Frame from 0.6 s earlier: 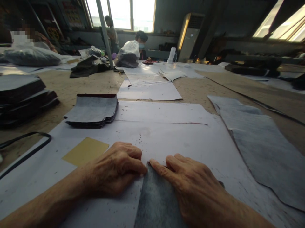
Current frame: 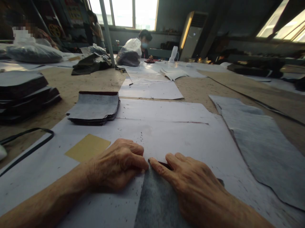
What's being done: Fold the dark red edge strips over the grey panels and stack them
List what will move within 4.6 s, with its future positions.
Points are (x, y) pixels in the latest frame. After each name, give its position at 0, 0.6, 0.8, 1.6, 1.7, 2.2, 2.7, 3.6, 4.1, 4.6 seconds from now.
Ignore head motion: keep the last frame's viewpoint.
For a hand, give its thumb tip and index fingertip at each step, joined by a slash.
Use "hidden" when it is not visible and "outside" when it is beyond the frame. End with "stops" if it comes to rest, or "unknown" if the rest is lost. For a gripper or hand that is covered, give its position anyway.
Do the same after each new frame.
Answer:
grey panel with dark red edge: (160, 203) (190, 215) (205, 221) (216, 220) (217, 220) (222, 225) (193, 212) (165, 147) (170, 144) (179, 143)
left hand: (138, 167)/(142, 176) (151, 158)/(158, 154) (185, 176)/(198, 176) (204, 186)/(225, 193) (204, 187)/(222, 195) (206, 192)/(225, 193) (168, 169)/(172, 166) (155, 123)/(154, 123) (167, 144)/(176, 128) (212, 167)/(226, 153)
right hand: (182, 185)/(152, 165) (263, 210)/(244, 200) (274, 227)/(246, 207) (256, 218)/(225, 190) (257, 217)/(226, 190) (260, 212)/(230, 184) (249, 188)/(231, 178) (176, 126)/(179, 128) (234, 158)/(228, 151) outside/(286, 197)

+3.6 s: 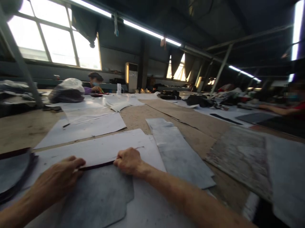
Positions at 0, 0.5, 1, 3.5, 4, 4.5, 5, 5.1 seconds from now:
grey panel with dark red edge: (98, 195) (102, 189) (98, 186) stops
left hand: (88, 168)/(91, 167) (107, 186)/(112, 164) (138, 193)/(144, 173) outside/(92, 211) (90, 207)/(99, 202) outside outside outside
right hand: (113, 161)/(119, 161) (155, 172)/(152, 168) (192, 182)/(186, 185) outside (126, 190)/(121, 197) outside/(125, 225) outside outside

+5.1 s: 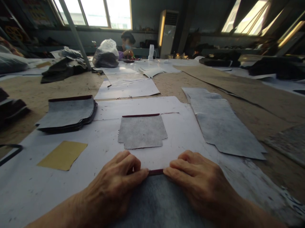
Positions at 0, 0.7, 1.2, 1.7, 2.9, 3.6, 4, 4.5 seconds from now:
grey panel with dark red edge: (153, 205) (147, 207) (136, 206) (127, 203) (122, 203) (147, 198) (167, 199) (170, 198)
left hand: (133, 175)/(154, 175) (138, 183)/(150, 179) (115, 178)/(134, 173) (117, 181)/(133, 177) (92, 203)/(113, 187) (103, 184)/(118, 173) (165, 172)/(178, 173) (168, 177)/(180, 175)
right hand: (175, 172)/(165, 176) (161, 181)/(150, 178) (160, 183)/(143, 174) (142, 182)/(133, 178) (139, 193)/(116, 173) (204, 189)/(187, 180) (204, 197)/(185, 178) (204, 191)/(182, 177)

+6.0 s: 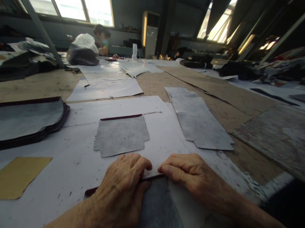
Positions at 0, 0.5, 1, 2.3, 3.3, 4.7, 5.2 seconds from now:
grey panel with dark red edge: (149, 209) (153, 195) (139, 165) (129, 135) (126, 136) (123, 134) (123, 134)
left hand: (142, 180)/(150, 173) (142, 179)/(146, 182) (115, 159)/(118, 166) (104, 115)/(107, 112) (127, 133)/(129, 117) (190, 132)/(187, 120) (165, 145)/(160, 151)
right hand: (162, 168)/(165, 182) (166, 167)/(161, 177) (163, 142)/(169, 153) (138, 111)/(140, 112) (205, 146)/(201, 139) unknown

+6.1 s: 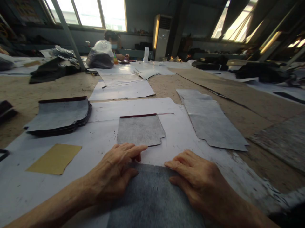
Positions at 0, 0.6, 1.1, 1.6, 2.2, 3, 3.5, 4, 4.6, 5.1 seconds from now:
grey panel with dark red edge: (152, 199) (152, 203) (150, 200) (144, 196) (138, 195) (135, 189) (133, 191) (132, 192) (153, 201) (173, 203)
left hand: (133, 167)/(150, 153) (138, 176)/(154, 171) (139, 175)/(154, 171) (129, 172)/(148, 169) (124, 173)/(141, 170) (115, 172)/(131, 175) (105, 187)/(121, 189) (105, 189)/(119, 192) (107, 178)/(122, 173) (175, 177)/(184, 176)
right hand: (175, 173)/(166, 170) (181, 183)/(166, 174) (177, 187)/(163, 180) (164, 181)/(151, 176) (157, 180)/(145, 171) (146, 178)/(134, 170) (140, 176)/(125, 165) (142, 175)/(124, 165) (203, 182)/(190, 171) (218, 204)/(194, 181)

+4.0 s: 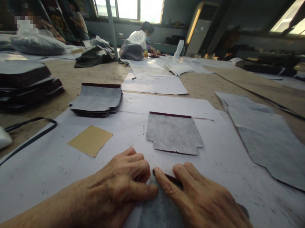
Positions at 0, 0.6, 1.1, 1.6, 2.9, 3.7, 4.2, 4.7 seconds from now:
grey panel with dark red edge: (168, 209) outside outside outside outside outside (201, 204) (195, 166)
left hand: (137, 192)/(150, 201) (141, 182)/(159, 182) (224, 209)/(239, 214) (230, 211)/(236, 227) outside/(244, 223) (187, 196)/(200, 193) (186, 186)/(179, 194) (168, 133)/(159, 141)
right hand: (177, 190)/(157, 170) outside/(266, 218) outside outside/(253, 227) outside/(244, 219) (223, 200)/(216, 200) (225, 196)/(228, 206) (227, 144)/(226, 153)

